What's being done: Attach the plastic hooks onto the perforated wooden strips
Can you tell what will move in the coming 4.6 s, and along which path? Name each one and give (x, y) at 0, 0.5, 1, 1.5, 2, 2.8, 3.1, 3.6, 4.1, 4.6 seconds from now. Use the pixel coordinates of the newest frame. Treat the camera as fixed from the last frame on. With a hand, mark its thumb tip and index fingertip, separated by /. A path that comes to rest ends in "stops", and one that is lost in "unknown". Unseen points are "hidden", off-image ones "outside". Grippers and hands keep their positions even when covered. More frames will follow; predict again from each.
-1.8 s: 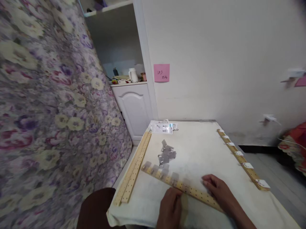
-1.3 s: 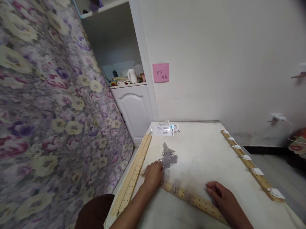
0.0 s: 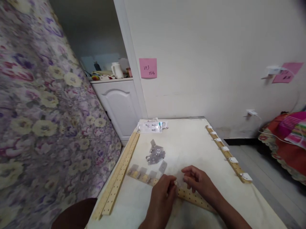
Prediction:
clear plastic adhesive hook: (179, 179) (191, 194) stops
left hand: (174, 185)/(177, 182) (186, 207)/(188, 200) (188, 210)/(190, 212) (187, 205)/(190, 207) (187, 204)/(190, 205) (187, 206)/(191, 205) (187, 205)/(191, 205) (188, 206)/(192, 205) (187, 207)/(191, 206) (187, 208)/(191, 210)
right hand: (184, 177)/(183, 174) (194, 185)/(192, 183) (192, 187)/(189, 186) (192, 185)/(189, 183) (192, 188)/(188, 184) (192, 188)/(189, 184) (191, 192)/(188, 183) (193, 193)/(189, 185) stops

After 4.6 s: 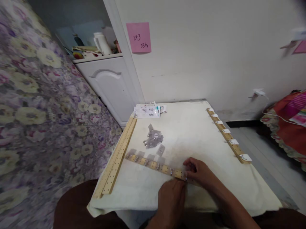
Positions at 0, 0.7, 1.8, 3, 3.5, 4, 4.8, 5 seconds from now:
clear plastic adhesive hook: (161, 150) (161, 150) (167, 149) (193, 169) (196, 174) (199, 174) (197, 176) (197, 176)
left hand: (182, 188)/(186, 189) (182, 189)/(185, 190) (163, 150)/(164, 153) (188, 171)/(191, 174) (194, 174)/(199, 176) (198, 190)/(196, 195) (200, 188)/(197, 194) (198, 186)/(196, 192)
right hand: (189, 175)/(184, 167) (195, 161)/(193, 158) (194, 161)/(193, 160) (199, 171)/(197, 167) (197, 177)/(194, 172) (199, 168)/(198, 164) (201, 175)/(198, 172) (200, 173)/(199, 172)

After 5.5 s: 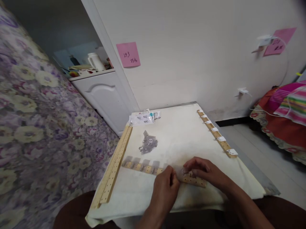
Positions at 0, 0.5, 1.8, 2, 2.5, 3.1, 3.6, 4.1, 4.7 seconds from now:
clear plastic adhesive hook: (184, 172) (188, 178) (193, 177) stops
left hand: (174, 175)/(175, 182) (181, 176)/(182, 182) (190, 190)/(192, 193) (190, 189)/(191, 192) (189, 188)/(190, 192) (189, 188)/(189, 191) (190, 187)/(190, 191) (189, 187)/(191, 190) (187, 194)/(189, 199)
right hand: (192, 172)/(188, 169) (190, 177)/(190, 178) (196, 172)/(193, 173) (195, 172)/(192, 170) (195, 170)/(193, 170) (195, 172)/(193, 170) (195, 172)/(193, 170) (193, 175)/(193, 171) (195, 178)/(192, 170)

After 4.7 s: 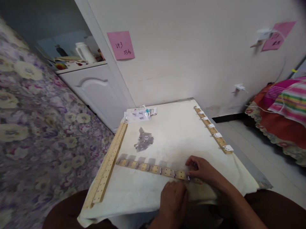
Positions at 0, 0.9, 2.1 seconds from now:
left hand: (183, 191)/(185, 196) (181, 191)/(187, 181) (130, 188)/(134, 186)
right hand: (191, 175)/(188, 167) (190, 175)/(187, 166) (160, 173)/(158, 168)

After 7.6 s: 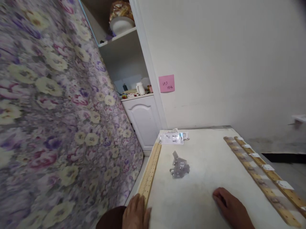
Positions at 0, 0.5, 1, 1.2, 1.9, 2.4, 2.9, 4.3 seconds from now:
bare perforated wooden strip: (152, 174) (152, 178) (154, 178) (154, 175) (189, 180) (200, 195) (200, 197) hidden
left hand: (146, 209)/(143, 198) (137, 223)/(141, 210) (150, 218)/(150, 204) (151, 202)/(150, 188) (158, 210)/(163, 190) (170, 200)/(177, 192) (169, 197)/(175, 188) (158, 178)/(161, 173)
right hand: (215, 196)/(216, 200) (216, 197)/(216, 201) (216, 197)/(216, 201) (215, 197)/(215, 200) (231, 186)/(230, 179) (253, 205)/(252, 200) (262, 218)/(262, 210) unknown

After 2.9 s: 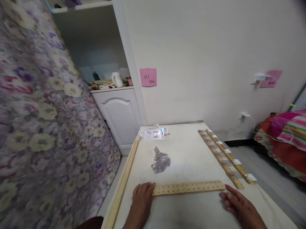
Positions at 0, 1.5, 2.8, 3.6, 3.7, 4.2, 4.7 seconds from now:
clear plastic adhesive hook: hidden hidden (143, 171) (145, 182) (144, 185) (145, 186) (143, 191)
left hand: (151, 196)/(157, 185) (139, 179)/(143, 172) (130, 173)/(135, 179) (143, 183)/(144, 189) (143, 183)/(144, 190) (143, 184)/(145, 193) (139, 207)/(139, 196)

